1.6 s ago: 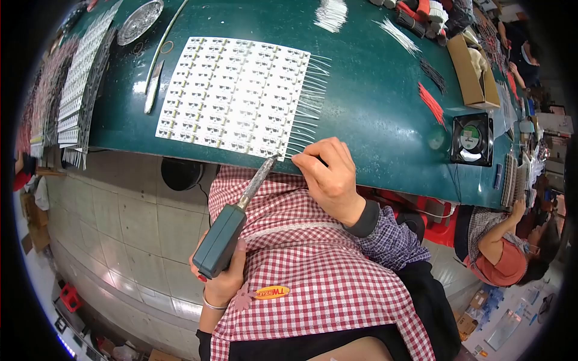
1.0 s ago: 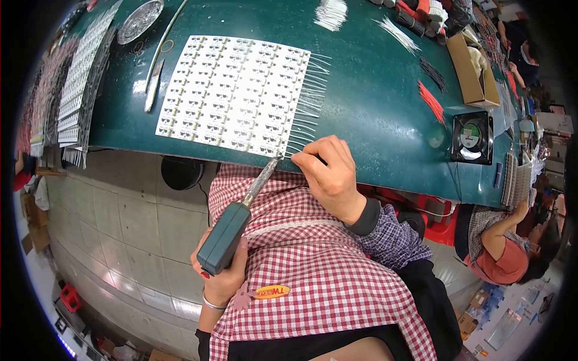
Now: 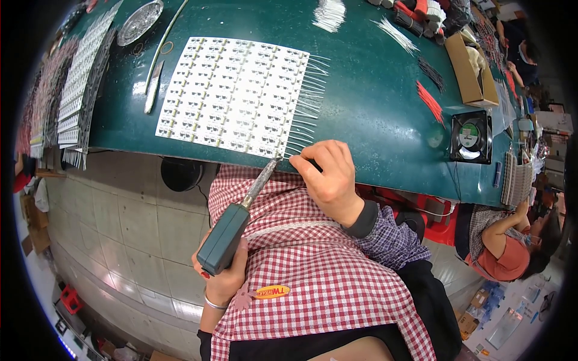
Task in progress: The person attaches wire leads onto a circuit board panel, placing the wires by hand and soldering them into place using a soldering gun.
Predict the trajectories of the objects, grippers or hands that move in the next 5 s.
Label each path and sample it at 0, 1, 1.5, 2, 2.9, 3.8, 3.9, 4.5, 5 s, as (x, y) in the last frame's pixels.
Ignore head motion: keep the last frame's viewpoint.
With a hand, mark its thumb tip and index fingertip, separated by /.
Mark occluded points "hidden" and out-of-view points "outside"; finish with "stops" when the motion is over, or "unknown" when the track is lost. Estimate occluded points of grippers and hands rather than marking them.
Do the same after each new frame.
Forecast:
dark green soldering gun: (229, 229) (126, 173) (67, 67) hidden (156, 76) (169, 65) (169, 65) (148, 78) (193, 88)
small bunch of white wire leads: hidden hidden hidden (330, 30) (332, 29) (314, 23) (316, 25) (302, 35) (284, 49)
left hand: (246, 242)/(232, 230) (151, 181)/(134, 172) (84, 67)/(78, 77) unknown
right hand: (303, 166)/(296, 159) (278, 164)/(271, 144) (284, 146)/(277, 126) (328, 40)/(329, 32) (336, 35)/(336, 31) (312, 40)/(313, 35) (313, 40)/(315, 36) (310, 51)/(316, 44) (304, 62)/(293, 49)

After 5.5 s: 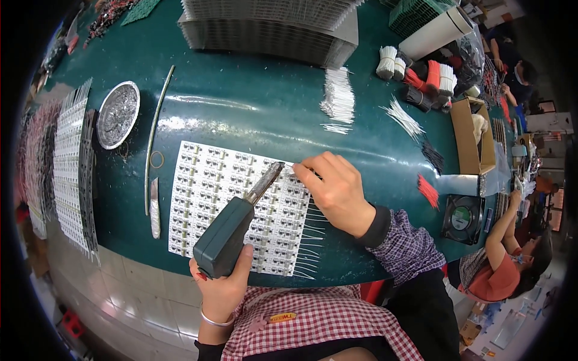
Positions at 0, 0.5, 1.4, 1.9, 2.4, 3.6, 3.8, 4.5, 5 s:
dark green soldering gun: (229, 227) (237, 229) (238, 230) (225, 235) (230, 237) (229, 244) (231, 244) (230, 246) (229, 250)
small bunch of white wire leads: (291, 165) (291, 166) (291, 166) (292, 168) (289, 172) (289, 178) (288, 178) (288, 181) (288, 184)
left hand: (250, 249)/(234, 236) (255, 247)/(242, 240) (255, 248)/(244, 242) (243, 254)/(226, 237) (249, 255)/(239, 250) (246, 258)/(237, 253) (247, 259)/(239, 255) (246, 261)/(239, 257) (245, 264)/(236, 258)

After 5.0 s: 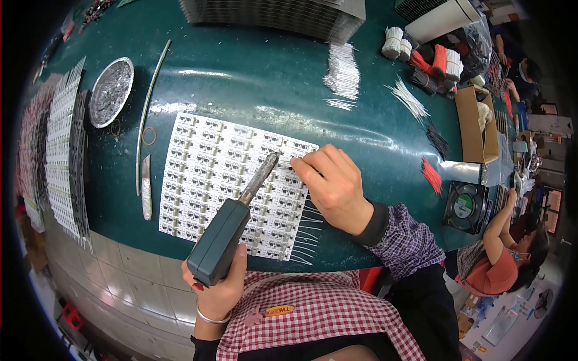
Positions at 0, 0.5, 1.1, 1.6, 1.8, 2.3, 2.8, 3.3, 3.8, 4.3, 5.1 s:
small bunch of white wire leads: (288, 161) (285, 159) (282, 155) (280, 154) (280, 153) (280, 153) (282, 159) (283, 160) (283, 160) (281, 166) (281, 164)
left hand: (241, 247)/(231, 241) (242, 247)/(233, 241) (241, 244)/(234, 241) (240, 247)/(229, 241) (243, 247)/(229, 236) (240, 245)/(230, 239) (236, 252)/(220, 237) (241, 249)/(232, 243) (239, 252)/(228, 246) (239, 255)/(229, 249) (241, 256)/(231, 250)
right hand: (310, 174)/(297, 162) (306, 173)/(294, 160) (301, 173)/(292, 158) (299, 171)/(290, 156) (299, 171)/(291, 155) (298, 170)/(289, 156) (306, 173)/(292, 161) (305, 172)/(291, 162) (304, 171)/(291, 162) (303, 176)/(290, 167) (299, 181)/(292, 167)

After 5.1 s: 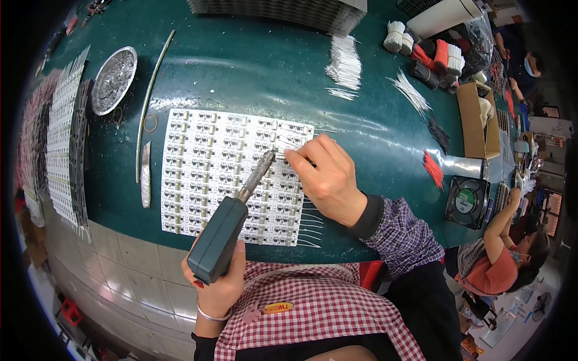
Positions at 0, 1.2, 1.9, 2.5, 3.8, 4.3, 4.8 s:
small bunch of white wire leads: (283, 153) (284, 163) (286, 165) (288, 164) (286, 168) (286, 168) (292, 171)
left hand: (240, 244)/(230, 238) (239, 250)/(231, 245) (240, 252)/(232, 247) (245, 251)/(234, 244) (240, 256)/(227, 243) (242, 255)/(233, 251) (237, 258)/(220, 241)
right hand: (301, 170)/(294, 155) (305, 171)/(294, 164) (307, 179)/(298, 168) (307, 173)/(296, 167) (302, 176)/(296, 172) (301, 176)/(296, 173) (310, 184)/(303, 175)

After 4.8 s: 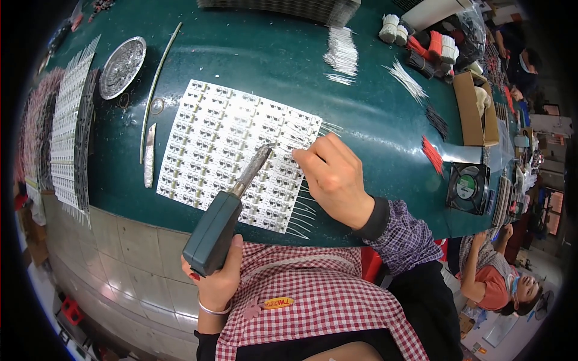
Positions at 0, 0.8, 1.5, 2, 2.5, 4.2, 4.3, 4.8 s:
dark green soldering gun: (219, 224) (224, 220) (212, 224) (219, 223) (220, 224) (219, 225) (220, 225) (196, 224)
small bunch of white wire leads: (291, 153) (293, 153) (294, 154) (281, 153) (280, 153) (277, 160) (278, 159) hidden
left hand: (236, 241)/(219, 224) (239, 237)/(228, 229) (230, 240)/(215, 223) (234, 240)/(219, 225) (238, 239)/(226, 233) (238, 241)/(226, 233) (237, 241)/(226, 235) (219, 239)/(199, 221)

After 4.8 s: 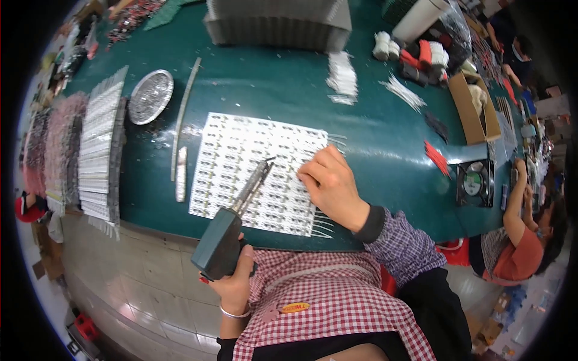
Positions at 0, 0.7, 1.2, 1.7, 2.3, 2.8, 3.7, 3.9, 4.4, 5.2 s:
dark green soldering gun: (224, 235) (144, 242) (150, 166) (227, 146) (191, 154) (208, 122) (207, 111) (197, 115) (197, 116) (181, 221)
left hand: (246, 248)/(227, 232) (168, 243)/(147, 233) (182, 165)/(174, 158) (208, 233)/(210, 224) (110, 210)/(120, 193) (119, 176)/(114, 183) (117, 161)/(117, 167) (112, 155)/(111, 169) (124, 149)/(114, 156) (135, 167)/(134, 153)
right hand: (304, 175)/(307, 174) (238, 171)/(238, 168) (234, 217)/(215, 178) (262, 221)/(255, 194) (240, 219)/(231, 197) (232, 221)/(225, 202) (222, 232)/(217, 216) (220, 237)/(214, 219) (219, 233)/(215, 220) (254, 259)/(235, 235)

